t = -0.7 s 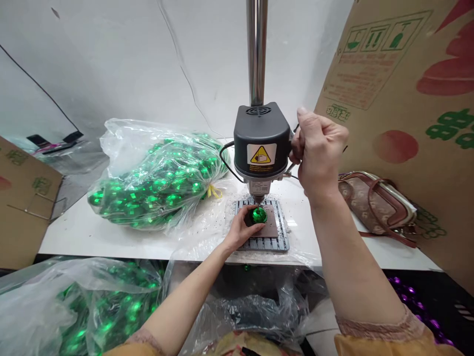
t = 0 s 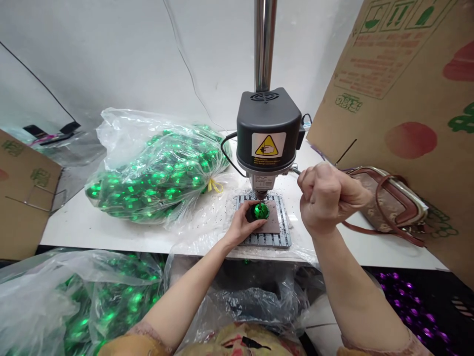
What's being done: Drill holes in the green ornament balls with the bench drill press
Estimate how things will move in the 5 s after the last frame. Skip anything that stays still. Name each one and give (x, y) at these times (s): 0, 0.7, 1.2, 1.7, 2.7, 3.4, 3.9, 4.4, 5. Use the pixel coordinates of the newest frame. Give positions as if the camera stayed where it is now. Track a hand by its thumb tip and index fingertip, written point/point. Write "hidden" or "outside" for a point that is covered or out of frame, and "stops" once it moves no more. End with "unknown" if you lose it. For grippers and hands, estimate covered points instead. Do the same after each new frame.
green ornament ball: (260, 211) (261, 212) (260, 212) (257, 248) hidden hidden hidden hidden hidden
green ornament ball: hidden hidden hidden hidden hidden (227, 207) (241, 204) (253, 206) (257, 207)
left hand: (266, 221)/(259, 204) (267, 221)/(259, 204) (267, 221)/(259, 205) (267, 256)/(260, 237) unknown
right hand: (319, 169)/(319, 201) (311, 189)/(323, 213) (302, 199)/(317, 219) (324, 120)/(317, 163) (324, 126)/(314, 169) (328, 124)/(314, 168) (328, 123)/(317, 167) stops

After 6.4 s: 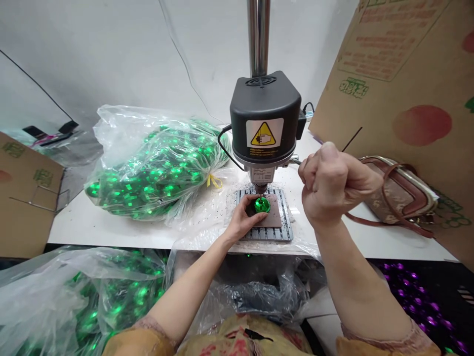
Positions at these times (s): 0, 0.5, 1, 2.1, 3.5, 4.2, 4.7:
green ornament ball: (261, 206) (261, 205) (261, 205) (250, 275) hidden hidden hidden
green ornament ball: hidden hidden hidden hidden hidden (216, 201) (225, 193)
left hand: (268, 213)/(260, 197) (267, 213)/(260, 198) (268, 213)/(259, 198) (225, 223)/(230, 217) (194, 183)/(192, 184) (219, 206)/(217, 191) (218, 186)/(226, 183)
right hand: (326, 147)/(321, 188) (315, 170)/(320, 200) (306, 187)/(319, 209) (328, 91)/(321, 147) (330, 91)/(317, 146) (333, 91)/(319, 146) (338, 89)/(318, 145)

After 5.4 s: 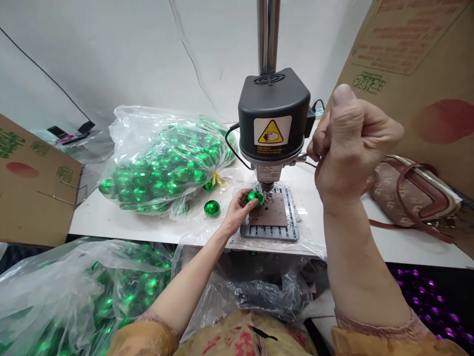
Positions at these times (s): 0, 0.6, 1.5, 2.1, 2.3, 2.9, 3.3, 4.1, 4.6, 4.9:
drill press feed lever: (310, 158) (311, 157) (307, 163) (306, 166) (307, 168) (307, 159) (306, 161) (308, 159) stops
green ornament ball: (256, 199) (266, 203) (267, 204) (267, 204) (268, 203) (267, 250) (259, 278) hidden hidden hidden
green ornament ball: (212, 209) (212, 209) (212, 209) (212, 209) (212, 209) (212, 209) (212, 209) (248, 198) (264, 198) (266, 200)
left hand: (259, 199)/(254, 190) (272, 209)/(266, 193) (274, 210)/(267, 195) (274, 209)/(267, 195) (274, 210)/(267, 196) (275, 257)/(270, 240) (248, 243)/(247, 231) (244, 192)/(242, 186) (263, 200)/(258, 191) (268, 206)/(262, 193)
right hand: (344, 92)/(327, 146) (345, 93)/(327, 144) (333, 159)/(331, 194) (321, 178)/(330, 204) (314, 187)/(327, 209) (338, 104)/(322, 153) (341, 105)/(327, 156) (341, 110)/(325, 158) (343, 108)/(328, 159) (344, 109)/(330, 158)

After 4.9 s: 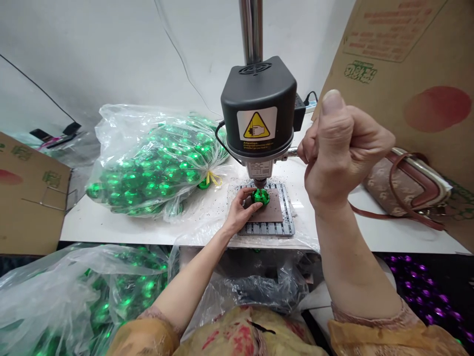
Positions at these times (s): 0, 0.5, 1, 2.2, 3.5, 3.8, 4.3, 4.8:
drill press feed lever: (298, 152) (299, 153) (297, 157) (298, 165) (297, 154) stops
green ornament ball: (204, 182) (204, 182) (204, 182) (204, 182) (205, 184) (235, 198) (256, 197) (263, 202)
left hand: (262, 203)/(256, 190) (268, 209)/(260, 194) (267, 209)/(259, 193) (267, 209)/(259, 194) (214, 186)/(208, 178) (230, 193)/(232, 186) (259, 201)/(253, 187) (268, 209)/(259, 193)
right hand: (332, 99)/(320, 153) (329, 103)/(319, 157) (322, 151)/(319, 188) (301, 183)/(316, 206) (328, 107)/(318, 159) (331, 105)/(319, 159) (331, 115)/(315, 156) (332, 115)/(314, 157)

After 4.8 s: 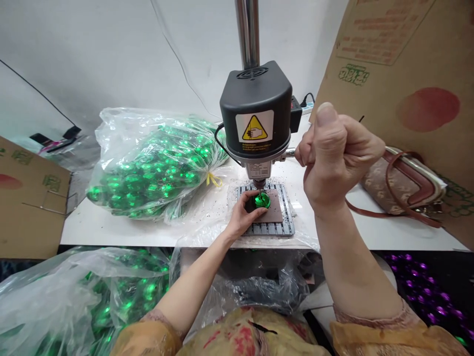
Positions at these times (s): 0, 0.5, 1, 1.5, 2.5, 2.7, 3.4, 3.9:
green ornament ball: hidden hidden hidden hidden hidden hidden (209, 200) (218, 206)
left hand: (267, 209)/(259, 194) (268, 209)/(258, 194) (267, 210)/(259, 194) (267, 208)/(258, 194) (198, 201)/(202, 190) (205, 208)/(212, 199) (198, 189)/(208, 181) (228, 211)/(220, 197)
right hand: (326, 117)/(311, 158) (319, 144)/(314, 182) (311, 164)/(317, 195) (313, 140)/(309, 180) (321, 91)/(313, 150) (322, 93)/(311, 149) (326, 91)/(313, 148) (324, 95)/(311, 149)

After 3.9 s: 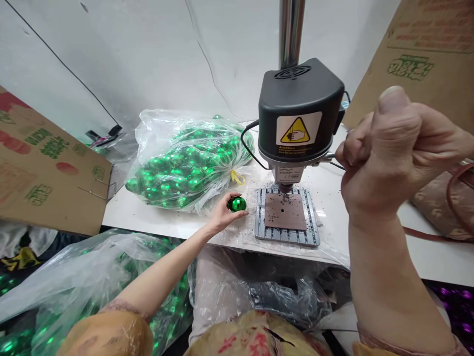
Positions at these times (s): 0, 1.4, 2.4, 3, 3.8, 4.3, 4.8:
green ornament ball: (238, 205) (281, 202) (285, 205) (285, 206) (279, 207) (266, 260) hidden
left hand: (248, 211)/(240, 196) (286, 209)/(276, 196) (292, 214)/(283, 198) (292, 214)/(282, 197) (288, 214)/(275, 201) (267, 264)/(271, 258) (222, 188)/(228, 175)
right hand: (392, 93)/(363, 155) (401, 97)/(368, 161) (376, 161)/(369, 199) (357, 179)/(372, 209) (377, 108)/(362, 164) (384, 108)/(363, 166) (386, 112)/(364, 171)

